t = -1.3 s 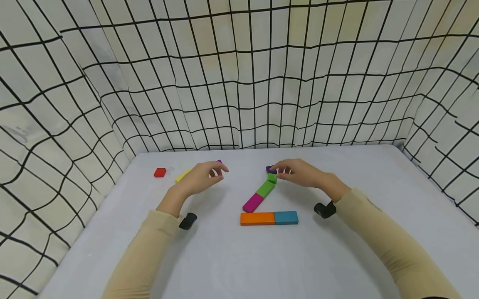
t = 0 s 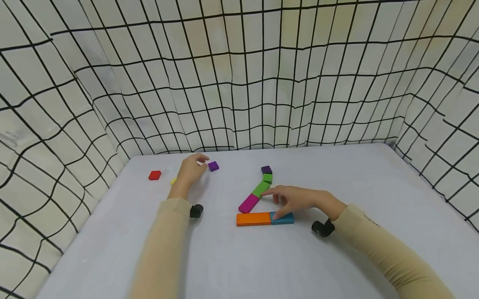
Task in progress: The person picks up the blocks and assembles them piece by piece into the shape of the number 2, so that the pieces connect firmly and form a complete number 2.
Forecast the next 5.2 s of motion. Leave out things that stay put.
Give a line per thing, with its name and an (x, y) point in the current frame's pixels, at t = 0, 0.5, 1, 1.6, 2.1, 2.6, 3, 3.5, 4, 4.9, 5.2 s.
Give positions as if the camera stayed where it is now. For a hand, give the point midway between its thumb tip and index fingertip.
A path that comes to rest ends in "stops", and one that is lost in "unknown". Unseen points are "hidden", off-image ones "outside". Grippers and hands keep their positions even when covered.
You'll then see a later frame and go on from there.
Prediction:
bright purple small block: (213, 166) (213, 166) (213, 166) (215, 166) (216, 167) (217, 166) (222, 165) (231, 162) (240, 161) (248, 161) (250, 163)
left hand: (199, 162) (203, 164) (204, 166) (204, 166) (206, 166) (207, 165) (212, 164) (221, 162) (230, 161) (238, 161) (239, 163)

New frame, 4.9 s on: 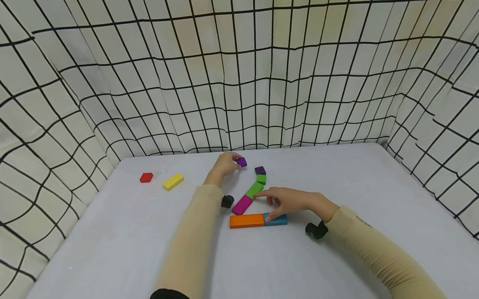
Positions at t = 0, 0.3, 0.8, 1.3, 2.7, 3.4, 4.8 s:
bright purple small block: (242, 162) (243, 164) (246, 165) (249, 164) (252, 165) stops
left hand: (232, 162) (232, 164) (236, 163) (239, 163) (242, 164) (244, 163) (238, 159)

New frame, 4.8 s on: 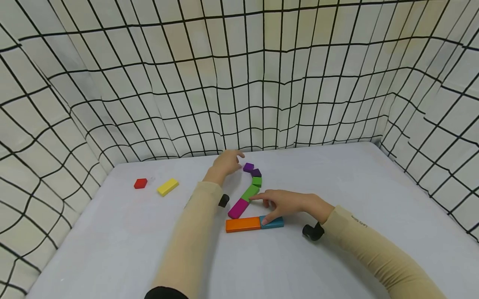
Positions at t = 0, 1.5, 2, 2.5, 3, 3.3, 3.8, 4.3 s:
left hand: (233, 161) (191, 162) (175, 169) (163, 177) (158, 183) stops

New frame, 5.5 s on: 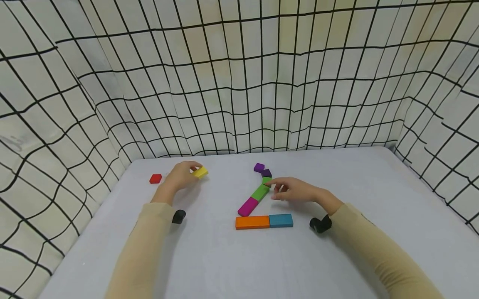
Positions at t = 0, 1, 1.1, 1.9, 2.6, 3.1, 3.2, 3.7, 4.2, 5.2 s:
yellow rectangular block: (198, 174) (218, 168) (222, 167) (232, 167) (237, 168) (241, 167) (242, 168) (245, 167) stops
left hand: (191, 172) (210, 168) (213, 167) (223, 166) (227, 167) (231, 167) (233, 167) (235, 166) stops
right hand: (259, 191) (259, 179) stops

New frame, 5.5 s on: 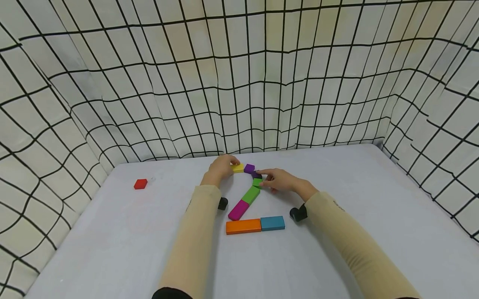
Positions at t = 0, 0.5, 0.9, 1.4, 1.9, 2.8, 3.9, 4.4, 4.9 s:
left hand: (226, 167) (226, 167) (226, 166) (226, 167) (222, 163) (198, 162) (154, 169) (139, 176) (133, 181)

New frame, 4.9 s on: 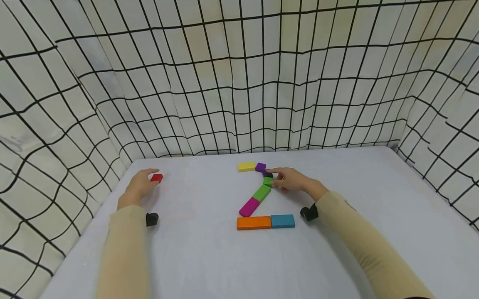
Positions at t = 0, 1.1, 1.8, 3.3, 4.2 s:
small red block: (156, 178) (158, 178) (158, 178) (178, 171) (193, 168)
left hand: (149, 175) (151, 179) (152, 179) (172, 170) (186, 167)

